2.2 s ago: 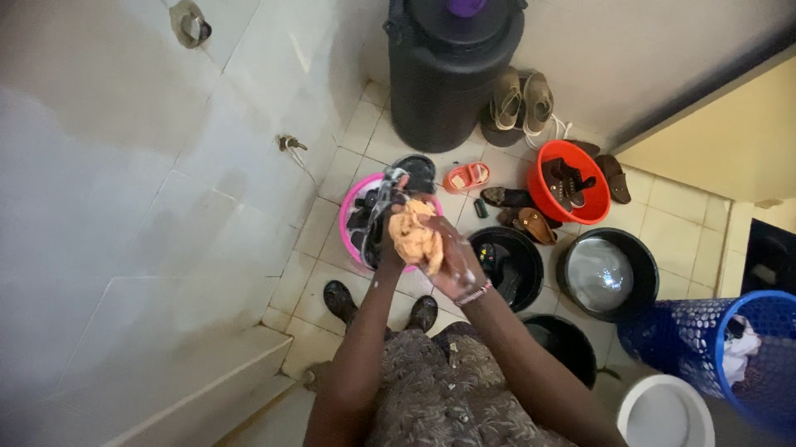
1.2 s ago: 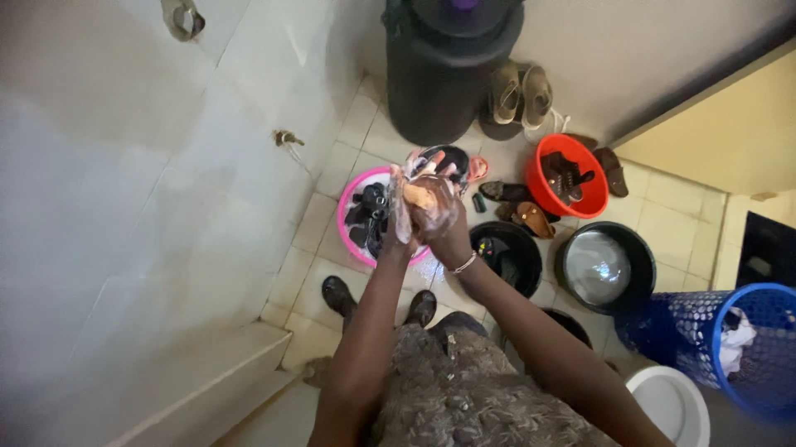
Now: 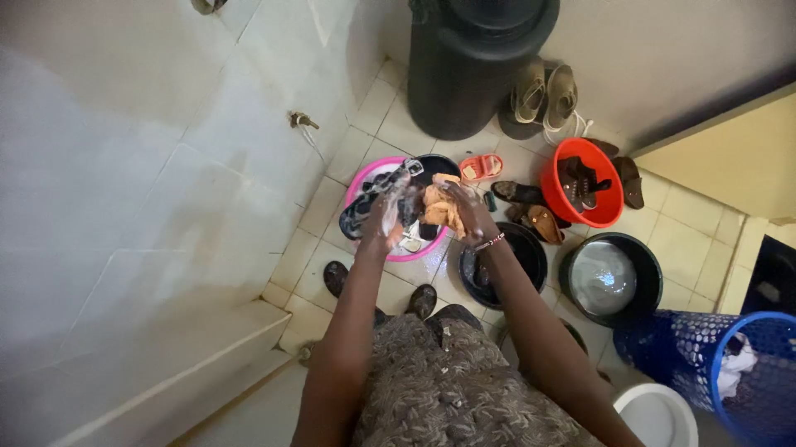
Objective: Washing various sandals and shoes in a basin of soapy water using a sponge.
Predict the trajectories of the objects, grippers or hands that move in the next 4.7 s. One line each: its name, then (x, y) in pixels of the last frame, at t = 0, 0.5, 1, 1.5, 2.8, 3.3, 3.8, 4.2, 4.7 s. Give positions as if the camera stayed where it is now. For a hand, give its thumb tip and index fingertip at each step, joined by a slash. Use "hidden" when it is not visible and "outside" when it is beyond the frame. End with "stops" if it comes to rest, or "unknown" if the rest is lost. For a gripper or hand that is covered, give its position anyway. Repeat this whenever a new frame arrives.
orange scrubbing sponge cloth: (442, 205) (476, 180) (435, 160) (489, 134) (456, 184) (443, 203) (454, 201) (457, 188) (440, 202)
black two-buckle sandal: (396, 194) (420, 185) (419, 198) (406, 186) (425, 157) (417, 149) (416, 130) (408, 133) (392, 119)
left hand: (395, 183)/(403, 178) (377, 169)/(427, 167) (407, 172)/(434, 161) (410, 164)/(444, 148) (417, 176)/(431, 182) (423, 182)/(428, 183) (421, 158)/(419, 156) (406, 135)/(432, 135) (422, 147)/(394, 131)
right hand: (452, 189)/(436, 182) (467, 175)/(467, 161) (424, 166)/(437, 147) (467, 154)/(499, 120) (453, 196)/(461, 184) (447, 207)/(463, 185) (446, 202)/(452, 185) (459, 190)/(448, 177) (426, 208)/(448, 179)

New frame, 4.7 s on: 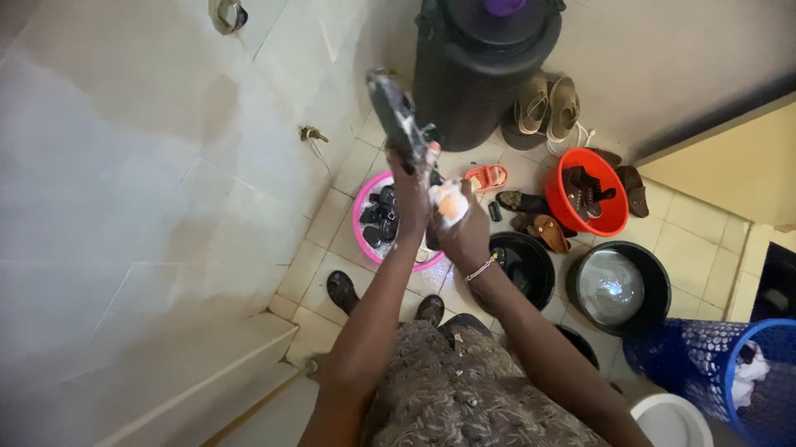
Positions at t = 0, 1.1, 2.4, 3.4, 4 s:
orange scrubbing sponge cloth: (449, 204) (487, 109) (426, 188) (450, 217) (460, 173)
black two-buckle sandal: (400, 124) (466, 164) (447, 145) (439, 140) (449, 163)
left hand: (430, 151)/(402, 136) (472, 211)/(435, 160) (446, 199)/(435, 183) (415, 155)/(438, 148) (425, 172)/(443, 170)
right hand: (435, 210)/(457, 181) (472, 117)/(490, 94) (424, 204)/(428, 165) (440, 217)/(458, 192) (448, 190)/(452, 169)

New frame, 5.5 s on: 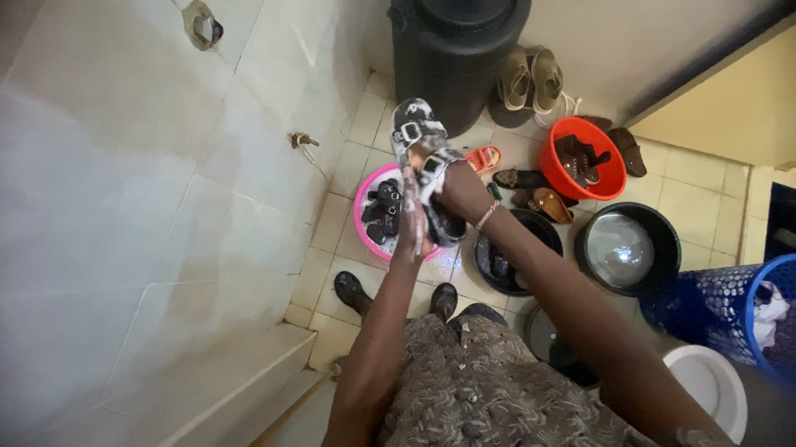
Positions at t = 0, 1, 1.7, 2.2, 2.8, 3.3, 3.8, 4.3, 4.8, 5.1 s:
orange scrubbing sponge cloth: (418, 160) (409, 208) (400, 156) (421, 121) (416, 275) (393, 277) (391, 286) (394, 276) (392, 282) (381, 282)
black two-buckle sandal: (427, 168) (376, 158) (417, 173) (383, 189) (370, 213) (356, 227) (363, 218) (370, 211) (378, 202) (431, 216)
left hand: (403, 177)/(417, 164) (367, 172)/(376, 157) (425, 205)/(414, 182) (387, 233)/(365, 204) (363, 245)/(355, 230) (363, 256)/(356, 245) (358, 236)/(354, 224) (348, 222)/(346, 224) (370, 199)/(365, 193) (417, 223)/(414, 212)
right hand: (421, 186)/(417, 169) (397, 217)/(404, 188) (390, 149)/(401, 128) (419, 144)/(424, 142) (421, 280)/(416, 274) (397, 279)/(394, 277) (393, 285)/(392, 282) (394, 275)/(393, 272) (391, 278)/(388, 279) (379, 287)/(377, 280)

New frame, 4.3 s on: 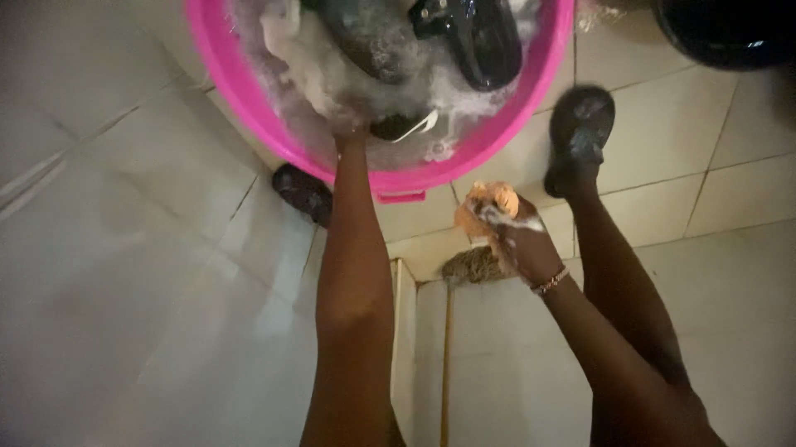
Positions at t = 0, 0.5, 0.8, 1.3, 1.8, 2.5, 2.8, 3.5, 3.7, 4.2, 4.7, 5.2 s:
orange scrubbing sponge cloth: (488, 209) (490, 213) (467, 206) (502, 204) (514, 210) (507, 209) (500, 203) (521, 192) (517, 195) (515, 206) (499, 195) (469, 297)
black two-buckle sandal: (352, 87) (354, 123) outside hidden hidden hidden hidden hidden hidden hidden hidden hidden
black two-buckle sandal: (299, 51) (299, 51) (299, 51) (299, 51) (299, 51) (299, 51) (299, 51) (299, 51) (299, 51) (299, 51) (345, 74) (437, 238)
white strappy sandal: (403, 125) (403, 125) (403, 125) (403, 125) (413, 131) (428, 139) (447, 155) (463, 171) (461, 173) (481, 129) stops
left hand: (337, 89)/(337, 86) (294, 155)/(273, 123) (490, 47)/(462, 3) (521, 83)/(511, 53) (435, 120)/(410, 93) (407, 136)/(405, 130) (419, 162)/(419, 164) (433, 200)/(441, 186) (427, 189)/(433, 197) (422, 173)/(403, 153) (364, 88)/(326, 91) (429, 286)/(463, 275)
right hand: (487, 211)/(481, 193) (484, 208)/(478, 210) (466, 227)/(457, 202) (502, 210)/(497, 194) (510, 211)/(504, 201) (510, 206)/(501, 193) (503, 206)/(496, 195) (522, 190)/(516, 180) (519, 196)/(514, 183) (521, 203)/(510, 194) (506, 195)/(496, 186) (476, 237)/(479, 199)

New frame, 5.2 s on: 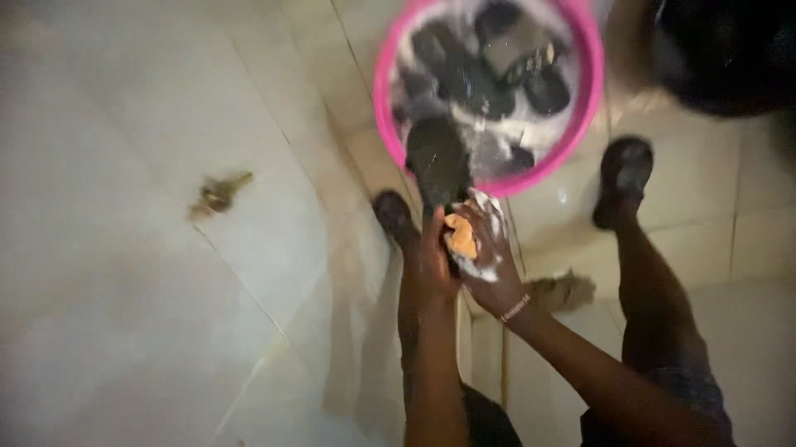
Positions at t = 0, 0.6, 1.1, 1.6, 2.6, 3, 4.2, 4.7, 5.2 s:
orange scrubbing sponge cloth: (460, 235) (451, 195) (566, 223) hidden outside (485, 317) hidden outside outside
black two-buckle sandal: (439, 180) (496, 328) (568, 392) hidden outside outside outside (176, 436) (138, 399)
left hand: (434, 225)/(457, 219) (472, 285)/(477, 235) (573, 353)/(508, 266) outside outside/(254, 417) outside/(421, 386) outside outside/(302, 234) (281, 411)/(360, 242)
right hand: (466, 193)/(469, 167) (441, 217)/(448, 163) (537, 256)/(532, 188) unknown

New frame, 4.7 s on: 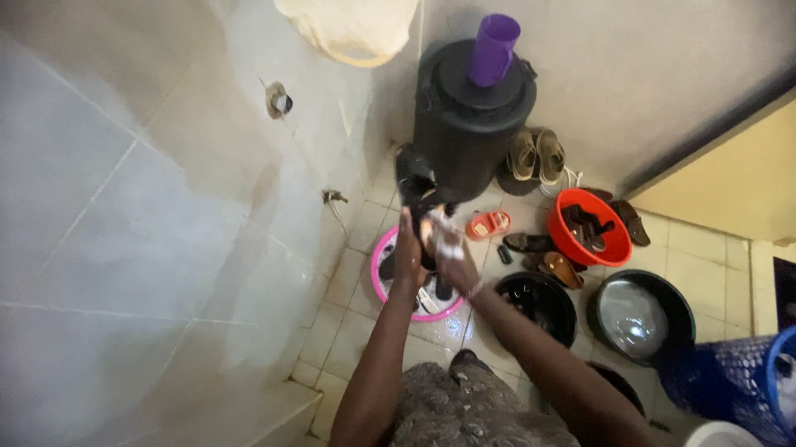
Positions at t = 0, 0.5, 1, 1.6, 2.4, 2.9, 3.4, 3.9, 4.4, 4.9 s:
orange scrubbing sponge cloth: (433, 226) (423, 220) (434, 187) (439, 217) (453, 235) (437, 242) (465, 229) (439, 198) (419, 229) (429, 242)
black two-buckle sandal: (420, 199) (422, 194) (434, 196) (440, 196) (453, 200) (447, 197) (472, 197) (437, 190) (419, 203) (415, 208)
left hand: (403, 212)/(412, 209) (411, 217)/(429, 208) (431, 231)/(427, 211) (432, 221)/(430, 206) (442, 184)/(441, 149) (431, 172)/(423, 155) (464, 186)/(440, 135) (428, 176)/(439, 172) (408, 188)/(430, 189) (397, 191)/(418, 191)
right hand: (435, 238)/(432, 223) (418, 236)/(429, 202) (437, 218)/(435, 195) (445, 223)/(452, 213) (463, 222)/(462, 204) (453, 242)/(449, 225) (469, 211)/(485, 177) (438, 212)/(439, 203) (407, 232)/(415, 205) (423, 264)/(426, 240)

